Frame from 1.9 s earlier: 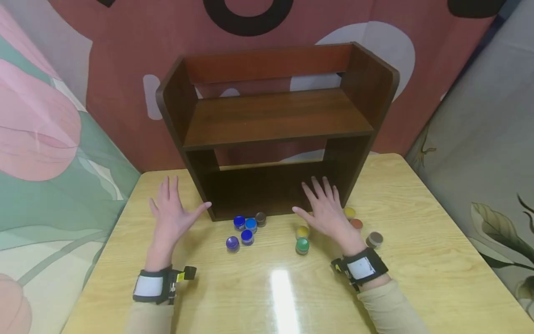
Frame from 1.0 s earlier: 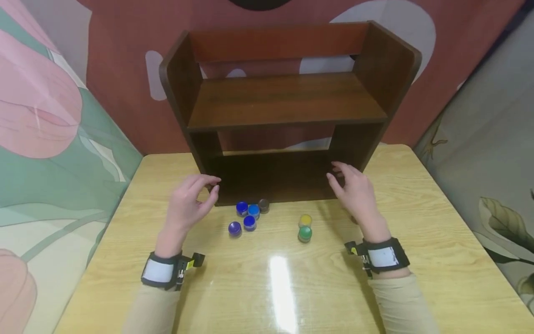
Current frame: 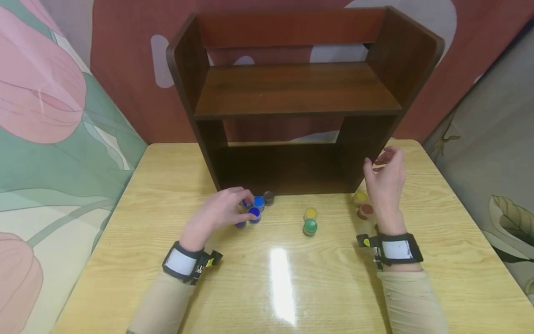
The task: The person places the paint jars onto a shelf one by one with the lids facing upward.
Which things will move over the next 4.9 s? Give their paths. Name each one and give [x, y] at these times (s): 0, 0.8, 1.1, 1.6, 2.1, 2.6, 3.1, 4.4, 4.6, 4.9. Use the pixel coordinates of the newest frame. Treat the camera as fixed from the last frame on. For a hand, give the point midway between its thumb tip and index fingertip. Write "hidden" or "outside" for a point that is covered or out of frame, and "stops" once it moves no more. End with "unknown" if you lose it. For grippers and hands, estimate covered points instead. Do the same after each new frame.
dark blue paint jar: [255, 214] [254, 214] [254, 213] [254, 213] [253, 213] [253, 204] [250, 191] [239, 173] stops
left hand: [256, 212] [260, 214] [261, 214] [261, 215] [260, 212] [258, 204] [256, 192] [244, 172] stops

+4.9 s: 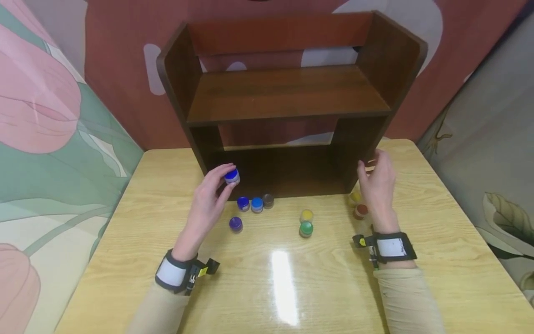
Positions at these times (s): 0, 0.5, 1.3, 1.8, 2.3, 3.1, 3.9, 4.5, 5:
dark blue paint jar: [231, 176] [230, 169] [218, 145] [215, 132] [210, 119] [214, 107] [215, 101] [214, 96] [213, 95]
left hand: [236, 176] [235, 168] [223, 145] [219, 130] [215, 116] [220, 103] [219, 104] [222, 99] [221, 95]

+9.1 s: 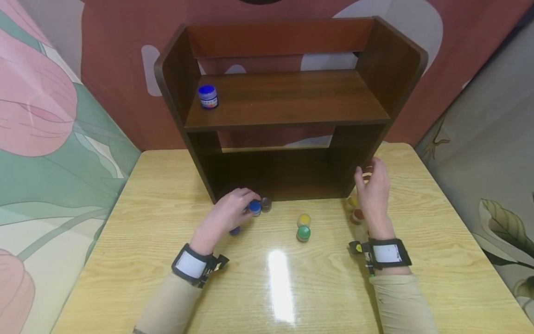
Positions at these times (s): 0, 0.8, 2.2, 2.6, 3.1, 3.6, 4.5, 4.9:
light blue paint jar: [255, 208] [255, 209] [254, 205] [255, 204] [254, 201] [254, 196] [252, 186] [251, 184]
left hand: [260, 208] [261, 212] [261, 206] [262, 205] [261, 201] [261, 197] [256, 189] [256, 188]

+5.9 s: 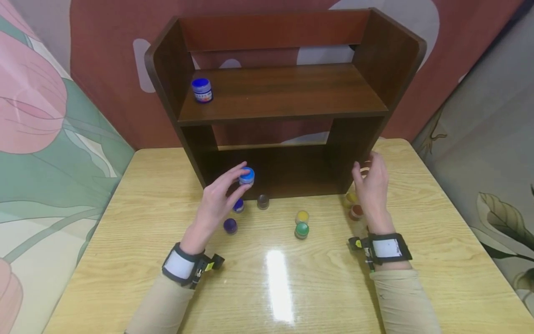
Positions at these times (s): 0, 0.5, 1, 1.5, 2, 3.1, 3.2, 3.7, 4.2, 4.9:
light blue paint jar: [246, 176] [247, 176] [248, 176] [247, 171] [247, 164] [241, 132] [243, 129] [246, 118] [248, 107] [249, 101]
left hand: [251, 180] [252, 179] [253, 180] [252, 175] [252, 169] [247, 138] [248, 133] [252, 122] [253, 110] [256, 103]

